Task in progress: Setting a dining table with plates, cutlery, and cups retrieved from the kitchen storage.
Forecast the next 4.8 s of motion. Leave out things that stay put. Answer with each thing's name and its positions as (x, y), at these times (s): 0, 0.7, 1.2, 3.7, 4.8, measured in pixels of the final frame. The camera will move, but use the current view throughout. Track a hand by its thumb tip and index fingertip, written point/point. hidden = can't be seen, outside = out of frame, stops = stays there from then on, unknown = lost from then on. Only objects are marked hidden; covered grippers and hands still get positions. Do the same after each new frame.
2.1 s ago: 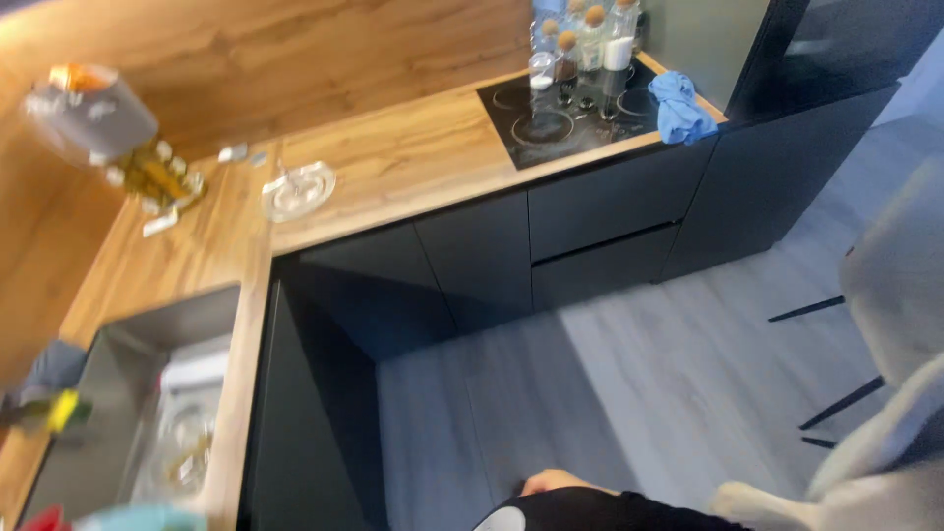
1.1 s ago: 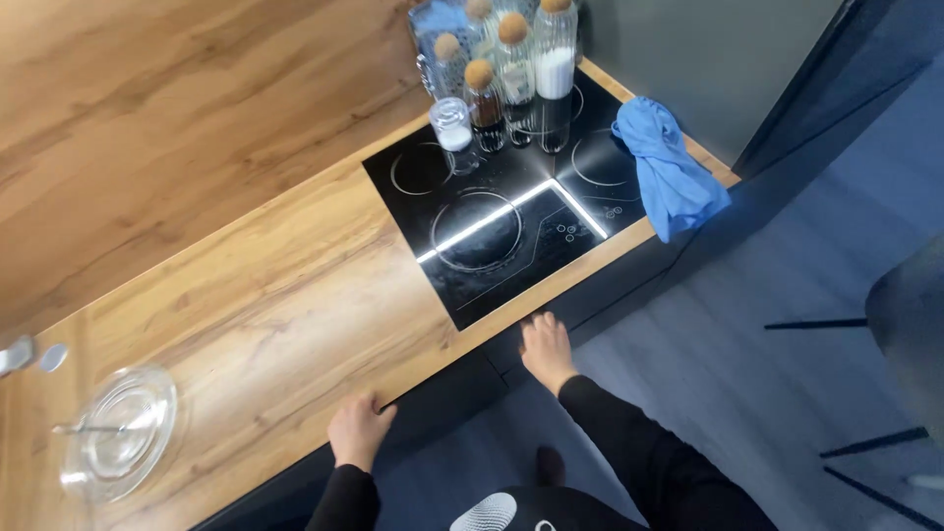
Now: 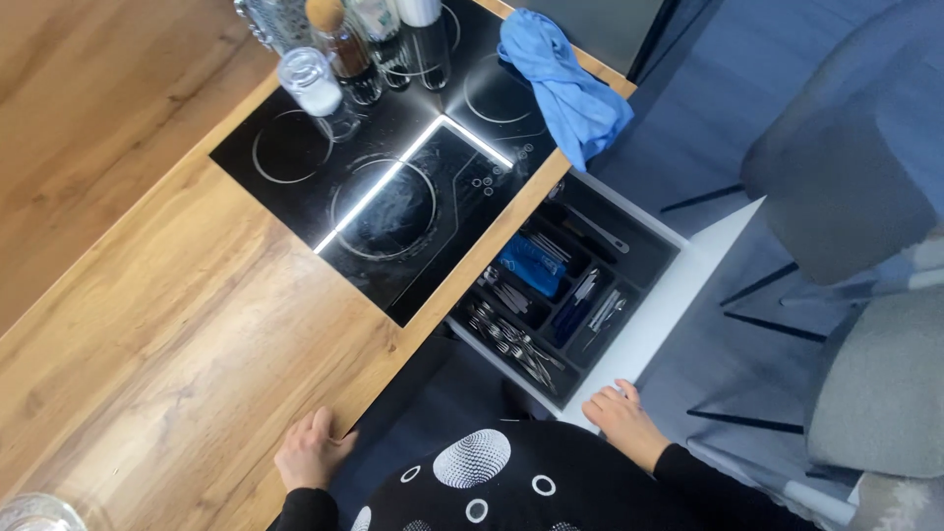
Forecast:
left hand: (354, 429)/(326, 433) (344, 438)/(312, 450) (343, 436)/(316, 441) (578, 451)/(564, 441) (559, 255)/(559, 264)
right hand: (613, 424)/(596, 422) (579, 270)/(570, 270) (576, 266)/(576, 267) outside (793, 416)/(798, 425)

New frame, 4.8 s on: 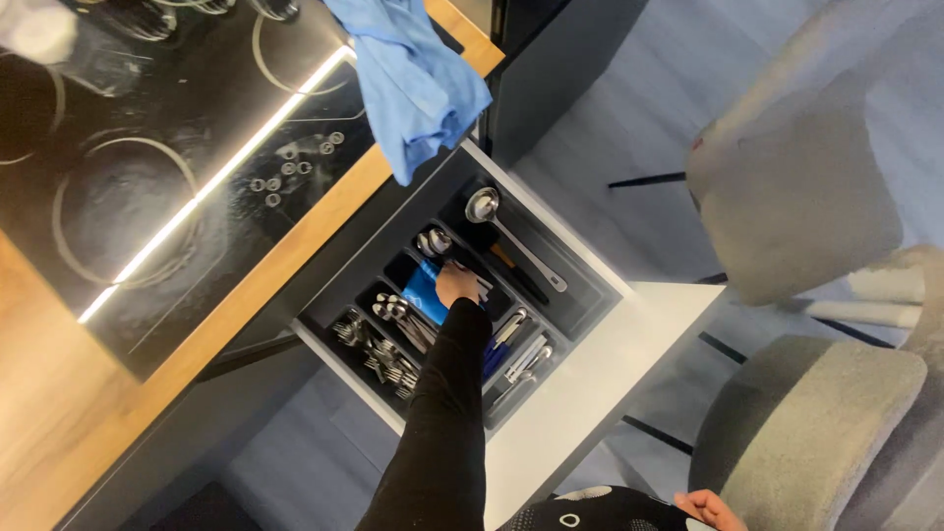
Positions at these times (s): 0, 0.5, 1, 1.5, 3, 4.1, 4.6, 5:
silver tablespoon: hidden hidden (454, 261) (614, 292) outside hidden hidden hidden
left hand: (461, 264)/(462, 274) (468, 269)/(462, 270) (462, 266)/(459, 274) (551, 301)/(555, 306) (840, 459)/(820, 456) (444, 269)/(449, 276) (450, 266)/(440, 264) (447, 268)/(442, 268)
right hand: (677, 495)/(680, 506) (680, 501)/(683, 514) (676, 496)/(679, 508) (720, 481)/(710, 481) outside (593, 338)/(590, 338) (606, 330)/(602, 336) (605, 328)/(601, 334)

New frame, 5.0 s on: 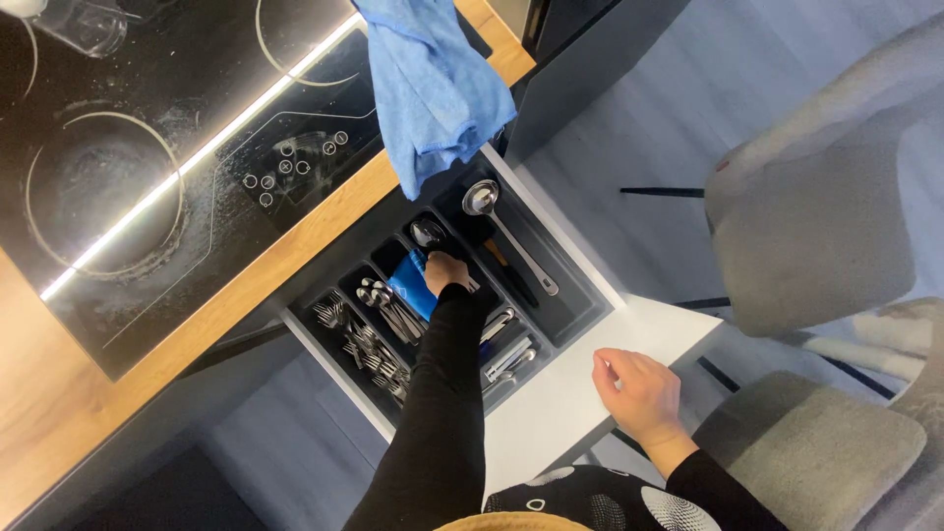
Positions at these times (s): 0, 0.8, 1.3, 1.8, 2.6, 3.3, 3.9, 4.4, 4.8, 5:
silver tablespoon: hidden hidden hidden (439, 249) (588, 375) outside outside outside outside outside
left hand: (447, 263)/(443, 262) (460, 254)/(456, 266) (449, 256)/(433, 259) (441, 262)/(441, 267) (588, 386)/(574, 402) outside outside outside outside outside
right hand: (605, 358)/(600, 363) (601, 354)/(600, 357) (600, 354)/(599, 357) (597, 351)/(597, 355) outside outside outside outside outside outside

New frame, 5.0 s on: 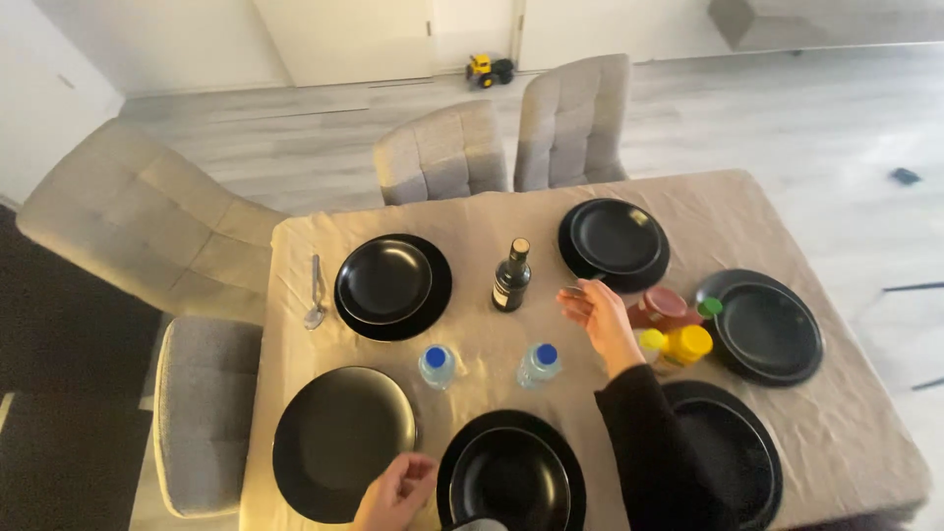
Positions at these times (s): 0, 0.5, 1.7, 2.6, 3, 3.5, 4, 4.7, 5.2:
silver tablespoon: (578, 292) (542, 256) hidden hidden hidden hidden hidden hidden hidden
left hand: (434, 475)/(433, 473) (438, 495)/(436, 482) outside outside outside outside outside outside outside
right hand: (585, 283)/(578, 285) (532, 275)/(540, 251) (502, 407)/(497, 386) outside outside outside outside outside outside

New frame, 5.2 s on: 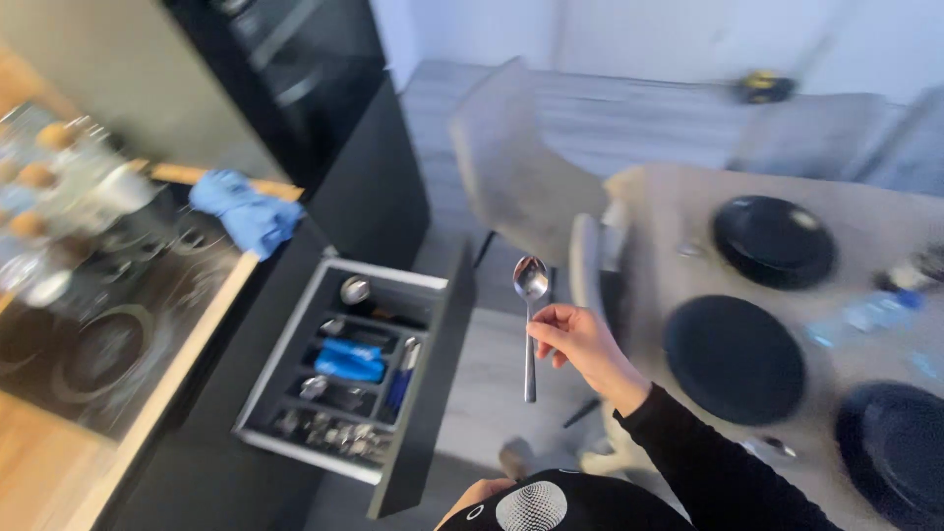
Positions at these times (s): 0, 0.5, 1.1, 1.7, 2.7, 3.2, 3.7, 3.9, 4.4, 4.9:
silver tablespoon: (531, 322) (818, 407) outside outside outside outside stops
left hand: (508, 505)/(519, 498) (695, 495)/(698, 496) outside outside outside outside outside outside outside (396, 500)/(372, 495)
right hand: (529, 328)/(530, 329) (806, 409)/(800, 417) outside outside outside outside (813, 525)/(800, 515) (706, 526)/(697, 518) (560, 462)/(554, 464) (362, 315)/(360, 316)

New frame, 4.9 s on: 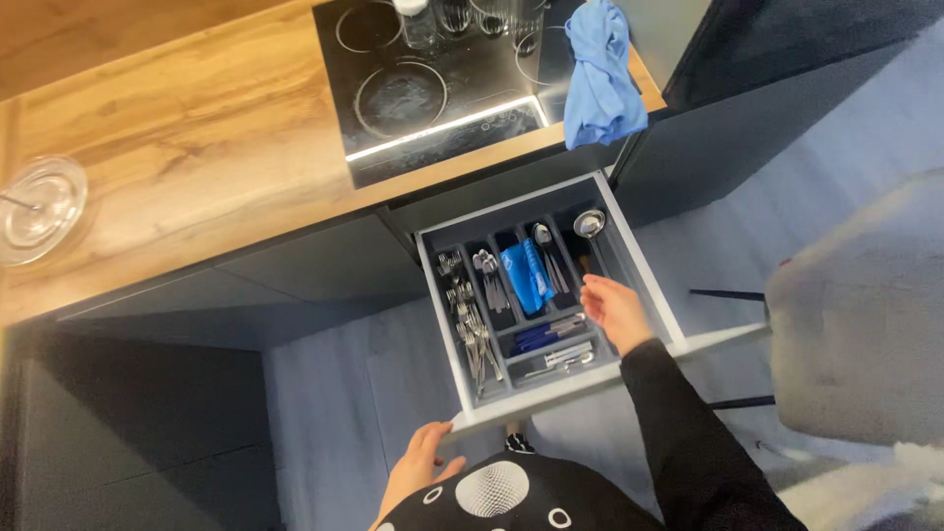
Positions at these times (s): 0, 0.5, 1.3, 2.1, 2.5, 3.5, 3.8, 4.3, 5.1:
silver tablespoon: hidden hidden (553, 249) (650, 379) outside outside outside hidden outside
left hand: (462, 462)/(452, 429) (459, 446)/(450, 430) (460, 444)/(451, 429) (534, 503)/(537, 482) outside outside outside outside outside
right hand: (589, 285)/(585, 278) (560, 264)/(561, 262) (556, 259)/(558, 258) (638, 396)/(641, 398) outside outside outside outside outside

